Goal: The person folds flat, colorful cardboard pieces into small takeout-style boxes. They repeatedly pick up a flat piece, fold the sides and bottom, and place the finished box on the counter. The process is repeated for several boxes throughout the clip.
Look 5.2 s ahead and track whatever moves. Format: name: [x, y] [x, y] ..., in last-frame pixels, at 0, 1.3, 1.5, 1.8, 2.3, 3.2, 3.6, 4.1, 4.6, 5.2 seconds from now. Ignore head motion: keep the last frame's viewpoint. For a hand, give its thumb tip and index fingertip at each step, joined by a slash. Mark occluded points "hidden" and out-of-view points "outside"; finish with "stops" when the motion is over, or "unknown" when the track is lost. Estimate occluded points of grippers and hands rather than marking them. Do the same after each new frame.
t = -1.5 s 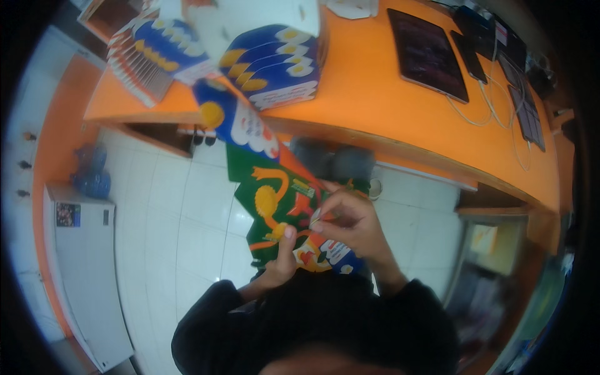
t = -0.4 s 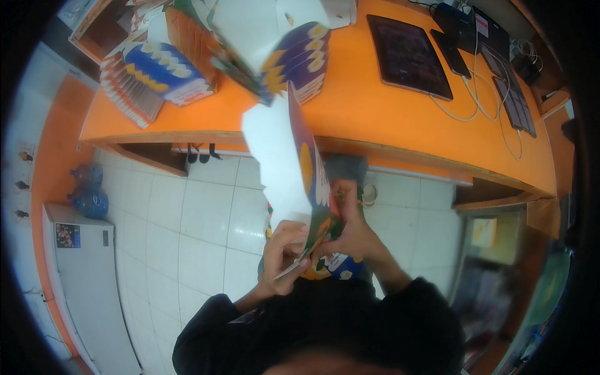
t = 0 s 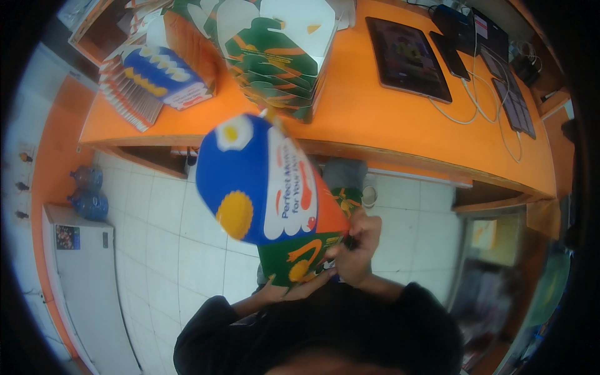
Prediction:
colorful cardboard takeout box: [281, 206] [309, 251] [307, 225] [325, 215] [355, 231] [350, 199] [351, 199] [340, 207] [318, 233] [322, 220]
left hand: [325, 279]/[330, 258] [338, 298]/[352, 280] [325, 285]/[329, 271] [322, 280]/[329, 267] [316, 290]/[326, 249] [322, 251]/[326, 207] [318, 247]/[321, 209] [303, 235]/[316, 204] [292, 251]/[323, 210] [319, 207]/[325, 200]
right hand: [317, 256]/[350, 231] [345, 296]/[350, 244] [339, 283]/[345, 227] [350, 266]/[358, 212] [414, 219]/[419, 183] [414, 177]/[410, 173] [413, 178]/[414, 169] [397, 183]/[411, 154] [339, 237]/[349, 186] [354, 208]/[347, 199]

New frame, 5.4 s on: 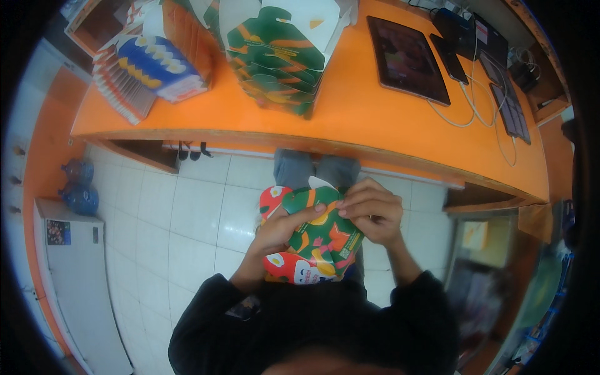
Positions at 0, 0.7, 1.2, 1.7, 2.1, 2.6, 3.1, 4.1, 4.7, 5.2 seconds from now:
colorful cardboard takeout box: [323, 225] [324, 214] [323, 217] [318, 226] [318, 222] [322, 223] [317, 220] [315, 207] stops
left hand: [318, 205]/[326, 201] [320, 200]/[328, 195] [319, 204]/[323, 194] [324, 217]/[328, 202] [325, 219]/[326, 200] [270, 192]/[327, 198] [260, 184]/[323, 186] [289, 210]/[314, 193] stops
right hand: [352, 214]/[342, 208] [348, 196]/[349, 170] [350, 199]/[346, 169] [345, 221]/[333, 203] [342, 219]/[336, 202] [350, 214]/[343, 196] [344, 230]/[334, 215] [338, 236]/[328, 220] [336, 237]/[327, 218] [334, 228]/[328, 209]

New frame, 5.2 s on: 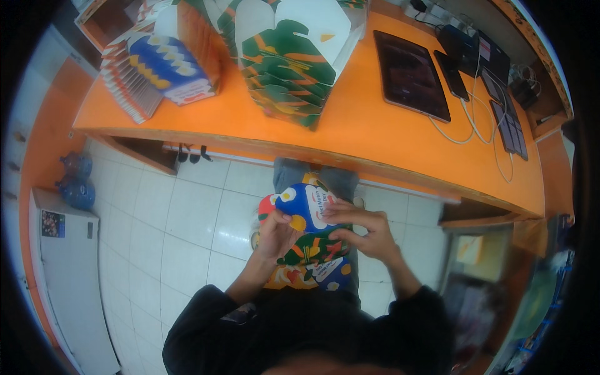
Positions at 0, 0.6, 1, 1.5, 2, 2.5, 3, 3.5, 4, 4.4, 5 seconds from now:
colorful cardboard takeout box: [311, 216] [320, 223] [318, 231] [310, 234] [313, 226] [310, 223] [316, 221] [321, 237] [313, 232] [314, 231] [305, 220]
left hand: [288, 221]/[311, 201] [316, 237]/[319, 215] [312, 258]/[315, 233] [301, 235]/[305, 221] [306, 215]/[301, 203] [312, 232]/[309, 218] [329, 265]/[335, 224] [309, 258]/[317, 229] [302, 245]/[319, 223] [311, 219]/[304, 206] [283, 199]/[299, 195]
right hand: [331, 238]/[327, 219] [340, 212]/[346, 183] [333, 219]/[336, 182] [329, 225]/[324, 215] [341, 199]/[328, 190] [341, 210]/[335, 193] [341, 225]/[343, 189] [340, 234]/[333, 203] [337, 226]/[333, 217] [338, 215]/[342, 215] [335, 227]/[332, 222]

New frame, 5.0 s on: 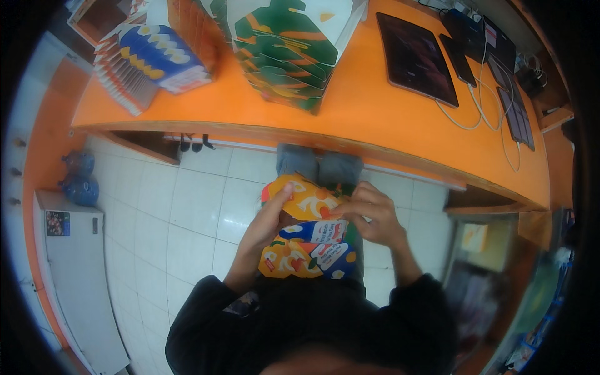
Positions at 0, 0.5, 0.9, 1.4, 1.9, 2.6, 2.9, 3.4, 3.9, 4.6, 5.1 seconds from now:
colorful cardboard takeout box: [309, 208] [302, 199] [297, 196] [298, 196] [302, 194] [304, 224] [310, 222] [319, 231] [323, 216] [320, 220] [319, 221]
left hand: [286, 187]/[302, 182] [306, 208]/[302, 194] [309, 215]/[298, 196] [305, 210]/[309, 193] [301, 214]/[303, 198] [303, 229]/[309, 207] [305, 210]/[307, 201] [310, 204]/[317, 196] [315, 194]/[321, 188] [311, 196]/[319, 192] [316, 201]/[316, 190]
right hand: [339, 216]/[337, 210] [323, 211]/[331, 206] [322, 206]/[332, 203] [323, 208]/[334, 194] [312, 216]/[334, 174] [324, 219]/[321, 189] [329, 203]/[324, 193] [340, 212]/[331, 212] [342, 197]/[342, 179] [343, 196]/[341, 175] [344, 202]/[334, 176]

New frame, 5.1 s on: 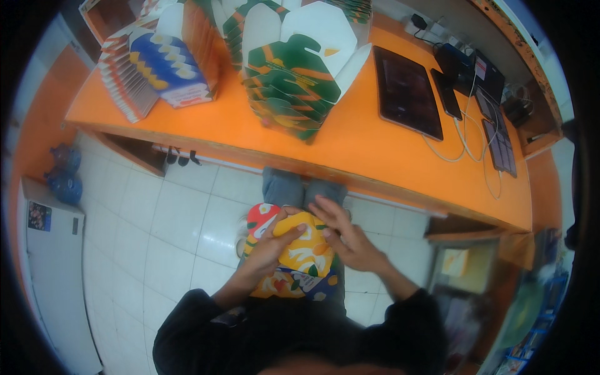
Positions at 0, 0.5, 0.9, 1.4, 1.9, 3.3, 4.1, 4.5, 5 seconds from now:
colorful cardboard takeout box: [305, 244] [296, 244] [294, 240] [294, 244] [296, 250] [307, 240] [320, 229] [321, 234] [317, 228]
left hand: [303, 225]/[303, 215] [285, 244]/[284, 230] [292, 248]/[287, 245] [300, 254]/[303, 244] [307, 251]/[305, 241] [288, 297]/[279, 231] [292, 277]/[281, 213] [292, 265]/[281, 210] [289, 266]/[275, 211]
right hand: [330, 228]/[322, 203] [428, 96]/[429, 93] [311, 246]/[306, 233] [319, 243]/[308, 230] [312, 253]/[311, 227] [328, 275]/[338, 225] [324, 271]/[338, 220] [321, 268]/[333, 220] [318, 272]/[330, 223]

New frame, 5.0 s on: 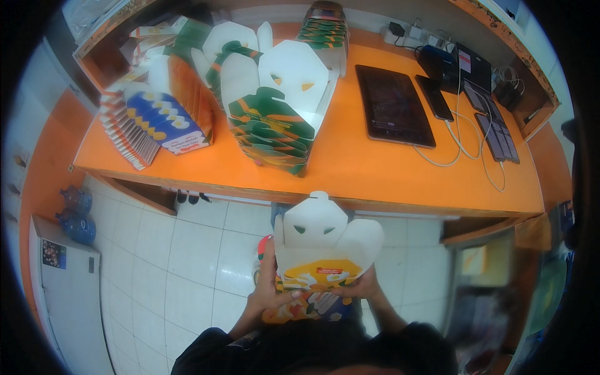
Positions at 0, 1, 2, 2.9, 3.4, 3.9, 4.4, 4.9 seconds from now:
colorful cardboard takeout box: [323, 253] [414, 159] [342, 220] [415, 228] [407, 11] [308, 75] [330, 87] [344, 93]
stack of nested green-sided boxes: [276, 114] [276, 114] [276, 114] [276, 114] [276, 114] [309, 110] [310, 118] [307, 122]
left hand: [300, 292]/[282, 242] [314, 187]/[231, 147] [350, 273]/[324, 297] [364, 257]/[383, 288] [326, 152]/[238, 112] [326, 141]/[248, 98] [336, 153]/[252, 91] [339, 157]/[259, 90]
right hand: [329, 294]/[336, 247] [402, 208]/[443, 173] [406, 249]/[414, 199] [396, 256]/[392, 212] [414, 65]/[375, 4] [292, 102]/[269, 81] [329, 136]/[323, 117] [347, 145]/[342, 130]

